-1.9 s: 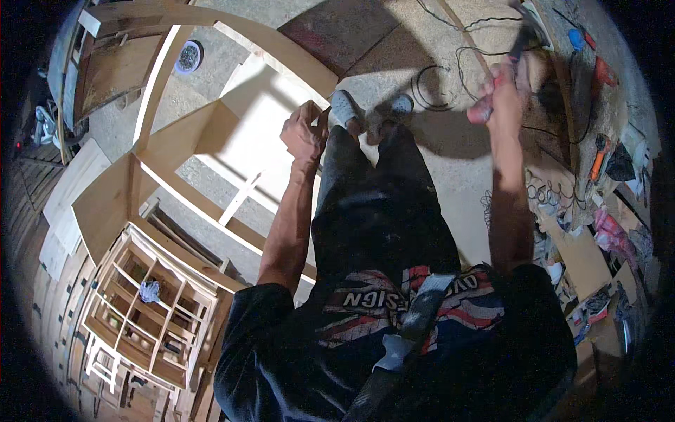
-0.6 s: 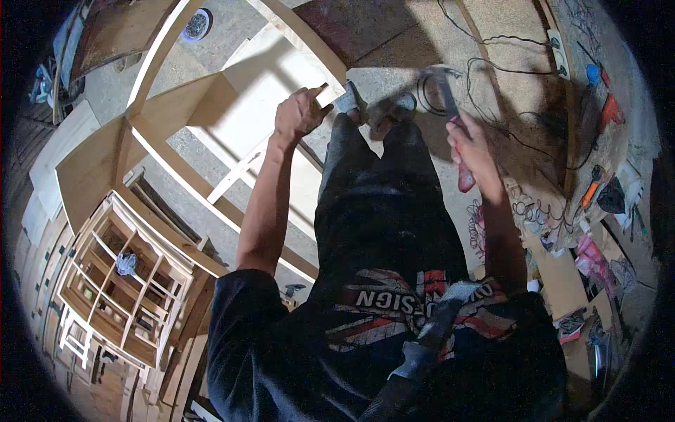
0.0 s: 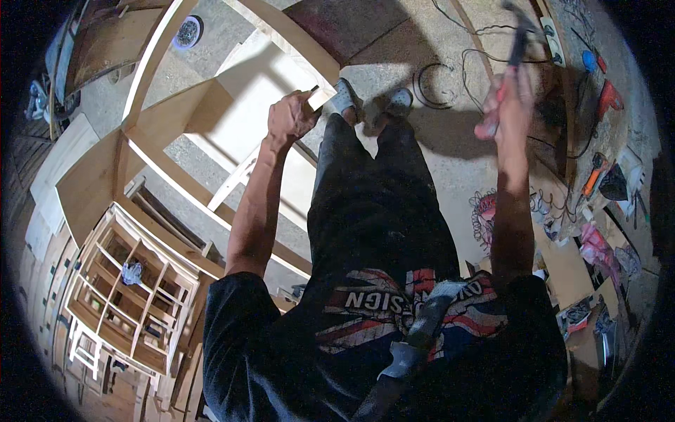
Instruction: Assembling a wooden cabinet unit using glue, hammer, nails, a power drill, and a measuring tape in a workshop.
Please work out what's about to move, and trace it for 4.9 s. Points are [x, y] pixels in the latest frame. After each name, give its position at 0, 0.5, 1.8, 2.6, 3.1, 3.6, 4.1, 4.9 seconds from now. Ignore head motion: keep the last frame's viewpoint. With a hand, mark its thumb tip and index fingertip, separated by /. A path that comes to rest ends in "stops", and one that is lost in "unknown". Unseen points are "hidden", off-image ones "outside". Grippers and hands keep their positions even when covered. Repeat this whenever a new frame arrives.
claw hammer with red and black handle: [510, 69] [514, 78] [382, 115] [379, 117] [419, 126] [361, 126] [416, 110] [593, 37]
left hand: [317, 109]/[314, 94] [317, 111]/[313, 95] [314, 111]/[308, 98] [318, 110]/[308, 95] [330, 105]/[315, 92] [311, 114]/[317, 97] [328, 99]/[320, 95] [314, 106]/[299, 111]
right hand: [496, 73]/[493, 69] [487, 71]/[488, 68] [402, 121]/[400, 110] [383, 140]/[385, 123] [415, 135]/[421, 112] [379, 143]/[362, 115] [421, 133]/[428, 103] [581, 39]/[586, 44]

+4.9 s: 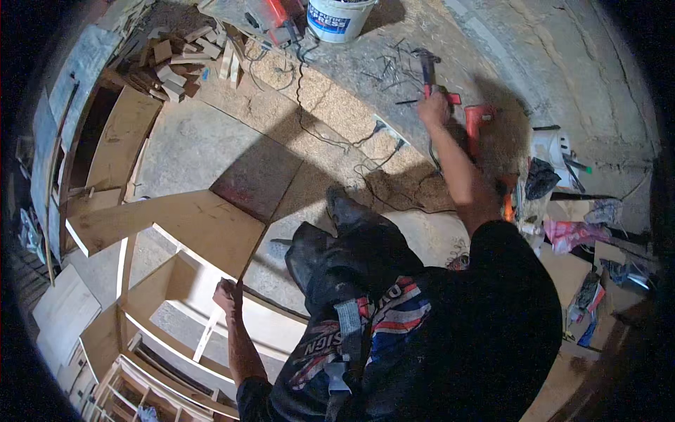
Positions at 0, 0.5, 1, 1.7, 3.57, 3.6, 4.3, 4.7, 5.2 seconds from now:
claw hammer with red and black handle: [427, 82] [435, 81] [435, 81] [435, 81] [332, 205] [323, 217] [279, 278] stops
right hand: [419, 96]/[428, 93] [390, 78]/[393, 72] [339, 103]/[333, 90] [247, 261]/[249, 262] [334, 199]/[344, 177] [321, 214]/[328, 193] [280, 269]/[280, 249] [285, 267]/[291, 254] [282, 272]/[282, 257]

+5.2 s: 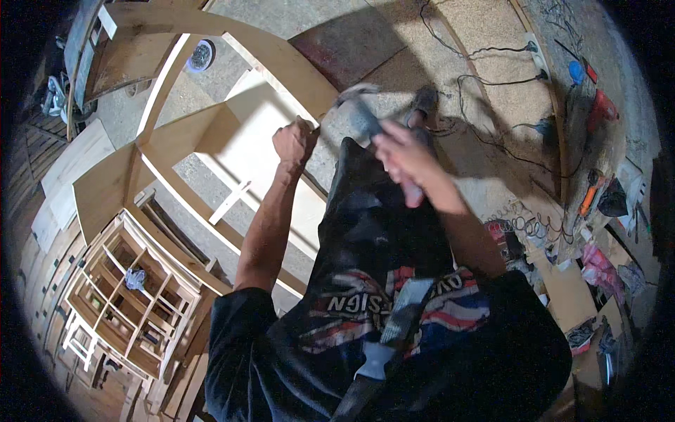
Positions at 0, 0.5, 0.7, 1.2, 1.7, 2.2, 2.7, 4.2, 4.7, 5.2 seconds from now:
claw hammer with red and black handle: [382, 142] [433, 108] [412, 127] [362, 150] [385, 148] [423, 104] [361, 154] [537, 67] [537, 13] [537, 13]
left hand: [317, 128]/[307, 128] [318, 127]/[306, 130] [318, 129]/[308, 130] [318, 131]/[308, 131] [316, 132]/[307, 135] [315, 130]/[307, 132] [316, 132]/[306, 136] [307, 136]/[296, 140] [302, 135]/[289, 143] [306, 137]/[292, 145]
right hand: [384, 135]/[385, 119] [433, 102]/[429, 105] [443, 103]/[438, 106] [392, 131]/[393, 124] [390, 135]/[394, 125] [420, 112]/[419, 102] [376, 142]/[379, 132] [531, 84]/[544, 68] [567, 48]/[576, 45] [599, 104]/[607, 107]

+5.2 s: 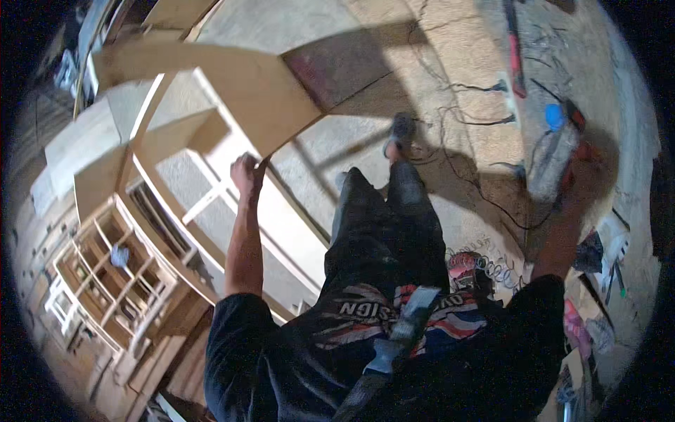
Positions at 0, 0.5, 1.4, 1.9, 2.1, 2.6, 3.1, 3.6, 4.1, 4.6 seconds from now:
orange-red power drill: [578, 160] [596, 235] [336, 173] [329, 176] [329, 176] [326, 177] [325, 176] [323, 174] [319, 172] [317, 170]
left hand: [266, 160]/[253, 165] [271, 146]/[255, 148] [272, 170]/[272, 160] [316, 144]/[323, 146] [316, 143]/[322, 144] [314, 145]/[319, 147] [315, 145]/[321, 147] [313, 144]/[318, 146] [308, 141]/[312, 143] [304, 137]/[308, 137]
right hand: [586, 151]/[596, 155] [576, 229]/[590, 228] [351, 178]/[353, 166] [345, 177]/[345, 167] [346, 177]/[344, 168] [340, 178]/[342, 168] [337, 177]/[340, 167] [337, 176]/[338, 164] [330, 179]/[332, 163] [330, 176]/[330, 159]

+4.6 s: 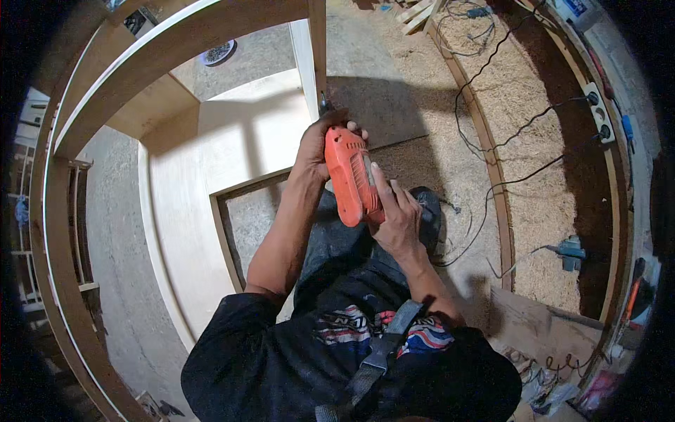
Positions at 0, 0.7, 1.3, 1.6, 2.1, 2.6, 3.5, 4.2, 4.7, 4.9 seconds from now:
orange-red power drill: [350, 174] [364, 203] [352, 202] [353, 202] [353, 203] [350, 199] [365, 229] [648, 184] [638, 209] [638, 209]
left hand: [340, 111]/[345, 118] [355, 150]/[358, 159] [345, 162]/[341, 172] [347, 162]/[348, 171] [343, 160]/[347, 172] [341, 155]/[340, 171] [353, 187]/[358, 194] [386, 190]/[382, 186] [367, 148]/[365, 150] [429, 112]/[426, 115]
right hand: [355, 214]/[378, 165] [366, 231]/[384, 198] [369, 224]/[368, 197] [370, 223]/[369, 197] [367, 223]/[368, 196] [372, 221]/[364, 192] [383, 245]/[379, 220] unknown

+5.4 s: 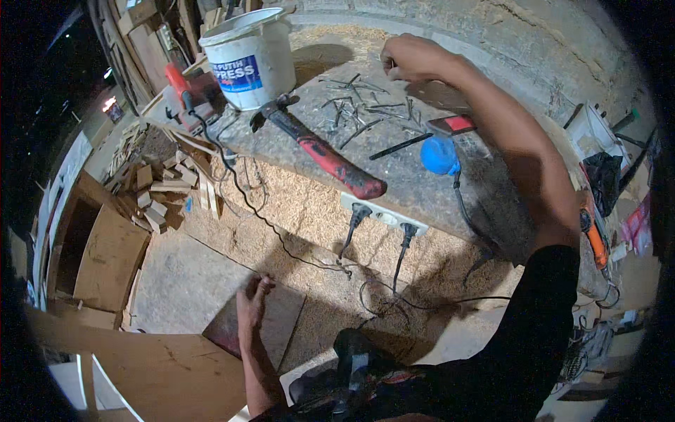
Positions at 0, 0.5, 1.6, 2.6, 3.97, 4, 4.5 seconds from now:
claw hammer with red and black handle: [314, 146] [314, 146] [314, 146] [314, 146] [372, 111] [365, 112] [343, 92]
steel nail: hidden hidden [273, 101] [247, 236] [289, 136] stops
left hand: [267, 279]/[270, 279] [269, 255]/[274, 256] [272, 108]/[280, 104] [241, 224]/[239, 225] [275, 149]/[271, 143] [275, 148]/[271, 142] [282, 145]/[280, 148]
right hand: [393, 74]/[395, 67] [367, 97]/[376, 93] [299, 100]/[295, 86] [403, 102]/[404, 97] [386, 128]/[381, 106] [383, 131]/[375, 107] [356, 127]/[352, 89]

